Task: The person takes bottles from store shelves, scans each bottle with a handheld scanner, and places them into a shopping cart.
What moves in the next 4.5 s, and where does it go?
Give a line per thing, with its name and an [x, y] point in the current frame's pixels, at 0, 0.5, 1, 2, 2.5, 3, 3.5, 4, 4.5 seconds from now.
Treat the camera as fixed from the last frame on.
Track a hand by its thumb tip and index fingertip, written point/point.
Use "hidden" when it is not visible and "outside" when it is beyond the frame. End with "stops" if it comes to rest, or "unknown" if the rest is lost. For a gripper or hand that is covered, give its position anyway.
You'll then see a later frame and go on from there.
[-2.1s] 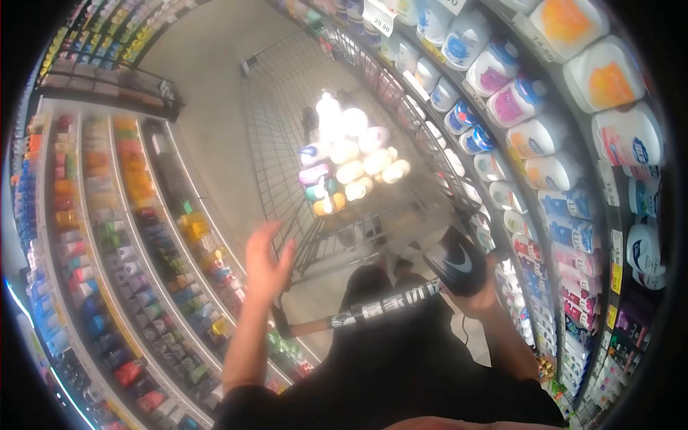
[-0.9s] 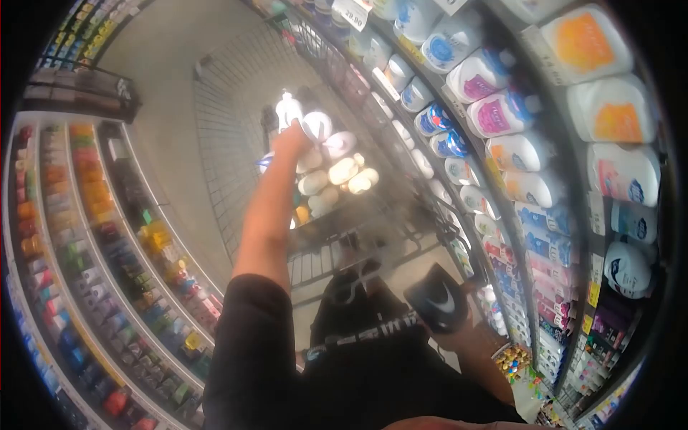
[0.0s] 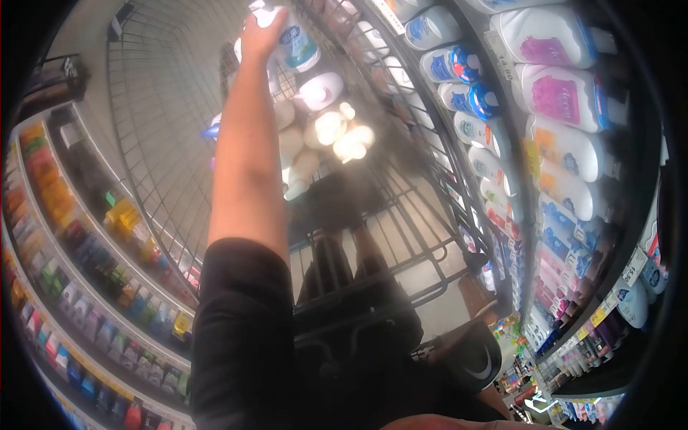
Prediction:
black handheld barcode scanner: [471, 357] [479, 362] [477, 362] [474, 365] [461, 340] outside hidden [515, 341] [512, 338]
wire shopping cart: [296, 161] [307, 166] [307, 163] [302, 166] [279, 189] [320, 181] [315, 190] [302, 235] [303, 256]
left hand: [280, 13]/[260, 14] [287, 22]/[254, 13] [288, 27]/[252, 15] [255, 63]/[239, 75] [272, 106]/[264, 85] [333, 345]/[329, 313] [322, 340]/[304, 319] [303, 363]/[288, 351] [301, 367]/[298, 349]
right hand: [436, 357]/[433, 344] [438, 359]/[436, 341] [436, 360]/[437, 338] [432, 365]/[440, 334] [426, 363]/[446, 327] outside outside [492, 365]/[496, 344] [494, 363]/[492, 341]

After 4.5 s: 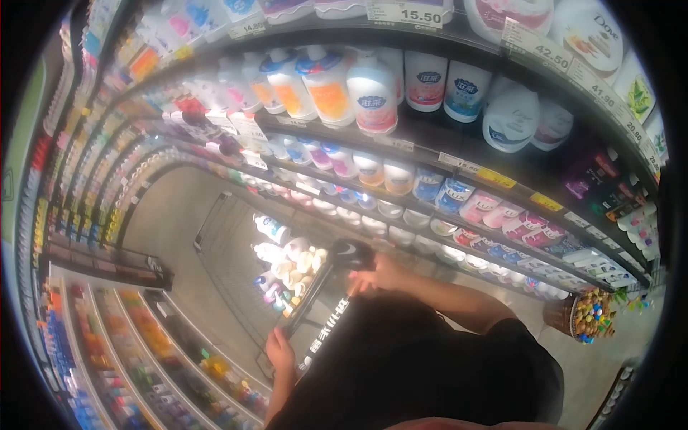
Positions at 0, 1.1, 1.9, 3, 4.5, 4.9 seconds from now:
black handheld barcode scanner: [351, 256] [393, 84] [437, 255] [403, 302] [396, 298] [387, 299]
wire shopping cart: [269, 274] [251, 279] stops
white pump bottle with pink label: [372, 97] [365, 91] [307, 233] [326, 265] [322, 268] [309, 275]
left hand: [276, 329]/[283, 333] [391, 102]/[351, 90] [257, 231]/[323, 197] [293, 257]/[346, 238] [287, 253]/[342, 241] [273, 264]/[327, 244]
right hand: [354, 276]/[357, 271] [390, 118]/[389, 93] [428, 293]/[429, 246] [423, 323]/[404, 289] [418, 316]/[396, 283] [406, 318]/[381, 282]

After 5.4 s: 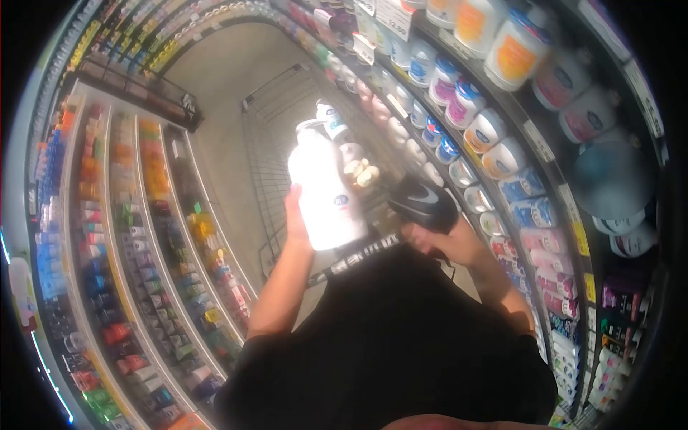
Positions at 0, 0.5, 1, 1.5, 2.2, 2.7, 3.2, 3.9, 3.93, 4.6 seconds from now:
black handheld barcode scanner: [424, 204] [395, 189] [405, 197] [396, 196] [383, 190] [451, 223] [506, 227] [469, 184] [467, 180] [434, 143]
wire shopping cart: [301, 161] [279, 131] [301, 150] [299, 146] [287, 121] [342, 135] [335, 164] [273, 123] [271, 119] [275, 79]
white pump bottle with pink label: [326, 191] [275, 131] [286, 146] [286, 148] [260, 101] stops
left hand: [294, 182]/[332, 166] [278, 123]/[278, 132] [293, 139]/[287, 147] [294, 143]/[275, 151] [279, 131]/[270, 127] [404, 154]/[402, 127] [419, 212]/[413, 194] [363, 146]/[359, 132] [360, 142]/[356, 129] [327, 94]/[322, 83]
right hand: [420, 236]/[412, 221] [388, 204]/[389, 200] [394, 209]/[395, 206] [384, 211]/[387, 207] [372, 204]/[375, 193] [444, 244]/[446, 224] [493, 247]/[492, 237] [453, 195]/[451, 193] [449, 190]/[447, 190] [413, 161]/[421, 148]

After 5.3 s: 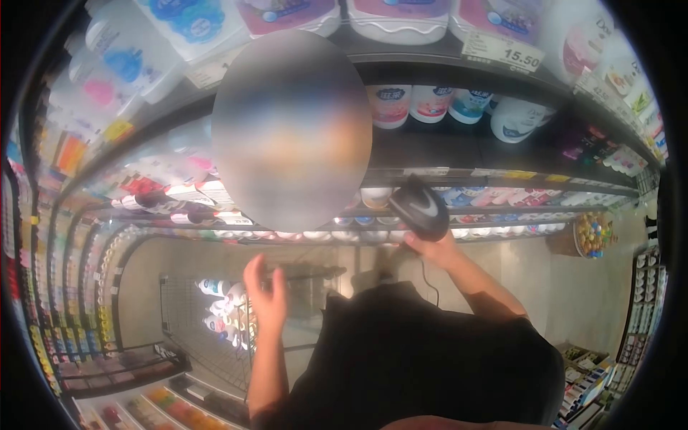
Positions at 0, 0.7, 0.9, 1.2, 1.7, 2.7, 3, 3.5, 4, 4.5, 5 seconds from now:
black handheld barcode scanner: [419, 209] [396, 118] [401, 134] [414, 157] [412, 247] [378, 287] [377, 285] [376, 284] [382, 291] stops
white bottle with orange label and blue collar: [340, 125] [343, 121] [344, 131] [343, 158] [252, 240] [293, 277] [295, 278] [295, 281] [301, 284] [306, 288] [305, 292]
left hand: [277, 272]/[260, 256] [363, 155]/[310, 126] [374, 160]/[327, 131] [393, 174]/[374, 155] [206, 281]/[234, 223] [269, 280]/[296, 256] [267, 280]/[295, 250] [264, 284]/[298, 251] [267, 286]/[301, 253] [274, 290]/[312, 259] [273, 294]/[316, 263]
right hand: [404, 238]/[402, 212] [383, 133]/[379, 121] [393, 160]/[386, 134] [393, 191]/[390, 153] [372, 277]/[354, 266] [402, 298]/[375, 276] [401, 298]/[375, 273] [401, 298]/[371, 271] [406, 305]/[378, 278] [413, 310]/[385, 281] [412, 306]/[382, 276]

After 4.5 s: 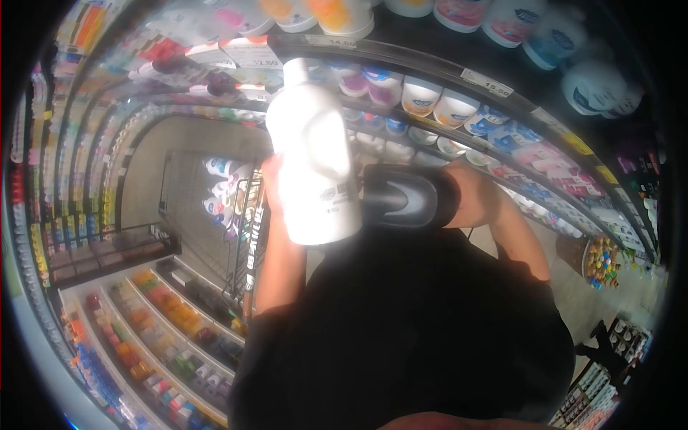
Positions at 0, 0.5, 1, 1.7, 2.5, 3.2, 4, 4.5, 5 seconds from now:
black handheld barcode scanner: [411, 197] [410, 193] [408, 197] [374, 185] [233, 181] [243, 170] [246, 172] [237, 166] [390, 8]
wire shopping cart: [213, 213] [213, 213] [213, 213] [213, 213] [185, 223] [196, 201] [190, 205] [203, 208] [203, 208]
white bottle with orange label and blue collar: [314, 159] [310, 162] [305, 160] [264, 188] [169, 222] [207, 199] [208, 197] [208, 197] hidden
left hand: [274, 148]/[331, 125] [270, 151]/[335, 127] [273, 154]/[325, 130] [228, 190]/[276, 150] [167, 220]/[167, 218] [209, 192]/[206, 203] [207, 202]/[200, 208] [195, 191]/[191, 180] [293, 55]/[269, 23]
right hand: [434, 226]/[412, 178] [434, 222]/[411, 172] [431, 222]/[411, 178] [385, 215]/[359, 179] [240, 199]/[239, 193] [238, 187]/[249, 182] [248, 189]/[247, 184] [238, 191]/[246, 176] [358, 40]/[365, 20]

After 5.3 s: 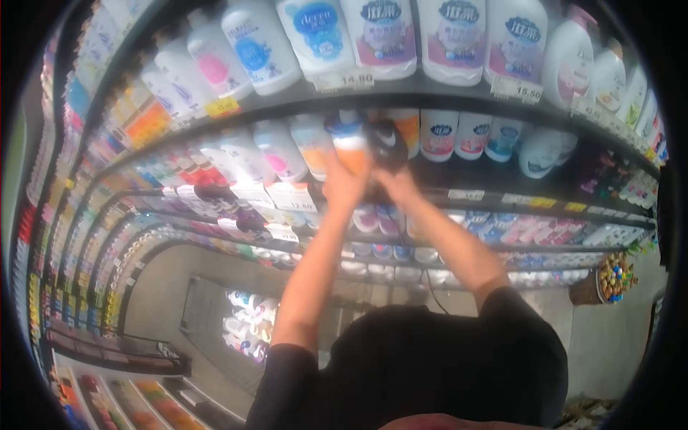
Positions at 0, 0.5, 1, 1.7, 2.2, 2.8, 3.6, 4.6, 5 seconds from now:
black handheld barcode scanner: [387, 144] [383, 176] [406, 281] [389, 297] [387, 297] [389, 293] [388, 291] [384, 292] [379, 293]
white bottle with orange label and blue collar: [350, 145] [336, 149] [306, 239] [318, 301] [321, 294] [325, 289] [321, 288] [317, 291] [314, 293]
left hand: [369, 161]/[334, 151] [367, 162]/[342, 154] [289, 245]/[296, 226] [286, 289]/[315, 277] [300, 276]/[323, 266] [313, 275]/[328, 267] [301, 275]/[324, 263] [286, 278]/[316, 263] [283, 283]/[314, 265]
right hand: [372, 172]/[371, 156] [370, 206]/[373, 175] [403, 299]/[382, 269] [409, 301]/[392, 285] [405, 300]/[390, 285] [407, 297]/[388, 282] [406, 294]/[388, 279] [403, 295]/[384, 281] [399, 298]/[380, 283]

